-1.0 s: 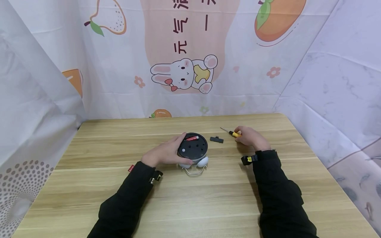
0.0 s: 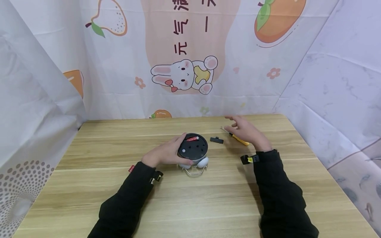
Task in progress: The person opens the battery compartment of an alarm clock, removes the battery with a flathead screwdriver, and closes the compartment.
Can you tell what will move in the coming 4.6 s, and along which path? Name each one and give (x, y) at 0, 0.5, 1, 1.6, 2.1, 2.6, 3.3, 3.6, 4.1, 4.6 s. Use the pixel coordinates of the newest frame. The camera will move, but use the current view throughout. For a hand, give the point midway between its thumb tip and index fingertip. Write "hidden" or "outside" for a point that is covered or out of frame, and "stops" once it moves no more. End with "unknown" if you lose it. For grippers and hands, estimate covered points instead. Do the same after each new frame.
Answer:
red battery: (193, 139) (193, 139) (193, 139) (193, 139) (193, 139) (194, 139) (194, 138) (192, 138) (185, 135) (176, 135)
left hand: (193, 148) (193, 148) (192, 148) (193, 147) (197, 140) (201, 138) (200, 139) (199, 139) (192, 136) (183, 136)
right hand: (229, 122) (210, 131) (206, 140) stops

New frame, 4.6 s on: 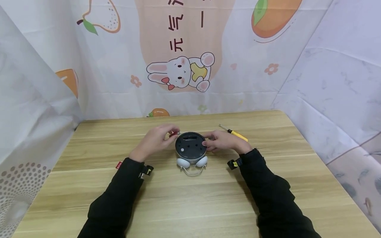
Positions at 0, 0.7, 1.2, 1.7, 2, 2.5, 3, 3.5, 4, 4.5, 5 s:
red battery: (174, 134) (162, 133) (150, 133) (147, 137) (146, 139) stops
left hand: (181, 135) (169, 132) (157, 133) (153, 139) (153, 140) (153, 139) (153, 140) (153, 140) (168, 133) (190, 145) (191, 148)

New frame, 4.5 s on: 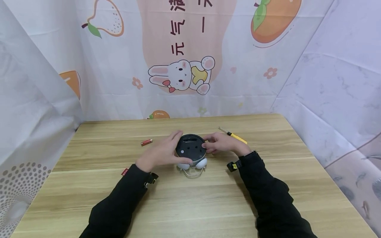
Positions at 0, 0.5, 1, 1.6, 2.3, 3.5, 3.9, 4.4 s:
black battery cover: hidden hidden hidden (214, 139) (214, 140) (213, 141) (209, 137) (204, 134)
right hand: (205, 144) (205, 144) (206, 143) (218, 137) (219, 142) (219, 144) (215, 141) (209, 136)

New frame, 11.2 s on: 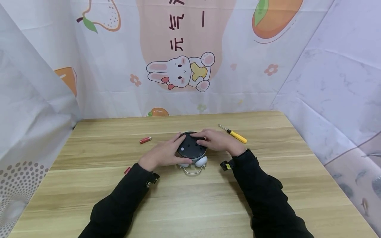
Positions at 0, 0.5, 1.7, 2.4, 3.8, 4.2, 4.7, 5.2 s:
white twin-bell alarm clock: (192, 149) (192, 149) (190, 147) (189, 140) (188, 134) stops
black battery cover: (190, 136) (190, 136) (190, 134) (189, 128) (188, 125) (188, 125) (188, 127) (188, 130)
left hand: (192, 148) (189, 146) (188, 145) (186, 140) (184, 133) stops
right hand: (197, 139) (202, 135) (201, 141) (200, 132) (201, 124) (200, 124) (201, 126) (200, 128)

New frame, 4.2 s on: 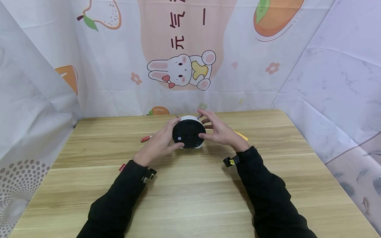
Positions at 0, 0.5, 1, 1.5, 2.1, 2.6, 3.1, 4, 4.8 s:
white twin-bell alarm clock: (189, 132) (189, 132) (189, 132) (190, 133) (191, 133) (192, 136) (192, 139) (190, 146) (190, 145)
black battery cover: (189, 124) (189, 126) (189, 129) (190, 130) (192, 132) (193, 138) hidden hidden hidden
left hand: (185, 133) (184, 130) (185, 131) (183, 124) (186, 129) (188, 132) (188, 137) (188, 146) (189, 144)
right hand: (201, 123) (202, 125) (201, 127) (201, 127) (199, 121) (201, 129) (198, 136) (199, 140) (198, 143)

